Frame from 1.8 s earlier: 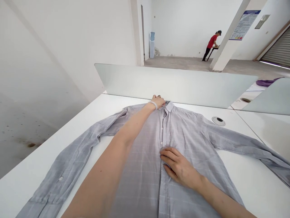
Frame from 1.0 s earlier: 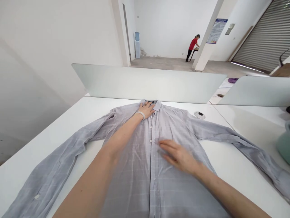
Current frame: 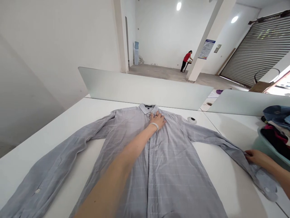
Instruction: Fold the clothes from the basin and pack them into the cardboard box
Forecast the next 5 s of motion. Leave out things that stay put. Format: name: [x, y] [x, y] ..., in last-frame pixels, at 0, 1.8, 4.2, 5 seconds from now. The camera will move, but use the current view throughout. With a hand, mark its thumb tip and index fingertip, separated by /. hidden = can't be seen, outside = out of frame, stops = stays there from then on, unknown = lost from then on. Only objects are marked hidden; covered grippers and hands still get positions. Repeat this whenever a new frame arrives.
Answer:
light grey button-up shirt: [152, 160] [145, 154] [151, 166] [149, 159]
left hand: [166, 121]/[166, 117] [180, 112]/[179, 113] [123, 117]/[121, 114] [119, 117]/[117, 112]
right hand: [242, 152]/[245, 155] outside [179, 139]/[177, 135] [180, 117]/[177, 116]

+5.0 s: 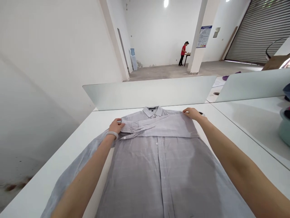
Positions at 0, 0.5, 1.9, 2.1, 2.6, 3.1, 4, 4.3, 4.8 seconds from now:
left hand: [125, 124]/[122, 119] [123, 124]/[121, 119] [123, 133]/[124, 131] [124, 132]/[126, 131] [125, 134]/[121, 125] [124, 134]/[130, 131] [134, 120]/[135, 118] [141, 118]/[140, 120] [147, 117]/[145, 121]
right hand: [186, 113]/[183, 113] [186, 113]/[186, 112] [134, 125]/[133, 127] [132, 128]/[132, 130] [133, 132]/[131, 135] [153, 130]/[150, 125] [196, 130]/[204, 138] [196, 133]/[201, 139] [197, 133]/[201, 139]

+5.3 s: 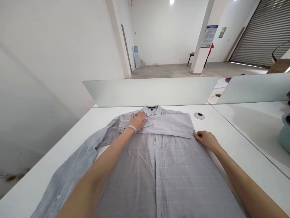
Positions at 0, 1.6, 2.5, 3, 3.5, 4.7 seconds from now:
light grey button-up shirt: [158, 159] [154, 172] [145, 184] [156, 169] [162, 163] [161, 160]
left hand: [146, 119]/[146, 115] [17, 212]/[32, 197] [91, 154]/[79, 138] [114, 135]/[115, 125] [125, 141]/[132, 133] [126, 140]/[132, 133]
right hand: [195, 135]/[199, 141] [83, 193]/[80, 192] [69, 80]/[71, 84] [133, 46]/[130, 62] [188, 116]/[189, 120] [190, 121]/[189, 120]

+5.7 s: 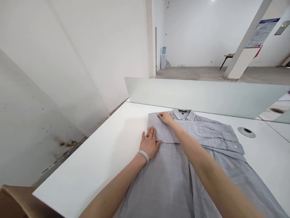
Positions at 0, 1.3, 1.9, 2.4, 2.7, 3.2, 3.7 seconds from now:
light grey button-up shirt: [190, 162] [192, 170] [191, 170] [192, 174] [193, 179] [201, 191] [202, 192]
left hand: [160, 140]/[156, 130] [161, 140]/[157, 130] [161, 140]/[157, 130] [162, 140]/[158, 130] [162, 140]/[159, 129] [153, 192]/[153, 169] outside
right hand: [158, 115]/[159, 119] [225, 133]/[227, 134] [231, 136]/[232, 130] [239, 150]/[232, 149] [256, 174]/[245, 161] outside/[268, 217] outside

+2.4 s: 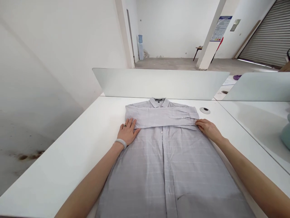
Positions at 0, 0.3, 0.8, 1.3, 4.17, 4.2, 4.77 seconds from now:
light grey button-up shirt: [166, 150] [165, 153] [168, 159] [169, 159] [172, 125] [172, 126] [165, 127]
left hand: [139, 128]/[135, 120] [138, 127]/[135, 119] [129, 170]/[130, 153] outside/[91, 216] [127, 101]/[125, 104] [129, 101]/[127, 103] [131, 104]/[130, 105]
right hand: [197, 124]/[193, 125] [205, 138]/[199, 130] [215, 179]/[209, 162] outside [211, 101]/[212, 104] [206, 101]/[207, 103] [191, 104]/[193, 106]

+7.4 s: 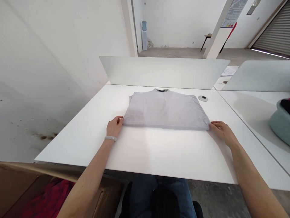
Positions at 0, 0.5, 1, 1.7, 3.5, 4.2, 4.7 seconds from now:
light grey button-up shirt: [165, 110] [167, 112] [166, 111] [165, 112] [147, 110] [141, 112] [141, 110]
left hand: [123, 119]/[124, 119] [123, 122]/[124, 123] [124, 120]/[123, 121] [172, 103]/[167, 99] [152, 134]/[151, 124] [147, 140]/[147, 129] [147, 144]/[144, 126]
right hand: [210, 125]/[209, 128] [211, 126]/[212, 129] [209, 124]/[210, 124] [198, 111]/[198, 112] unknown

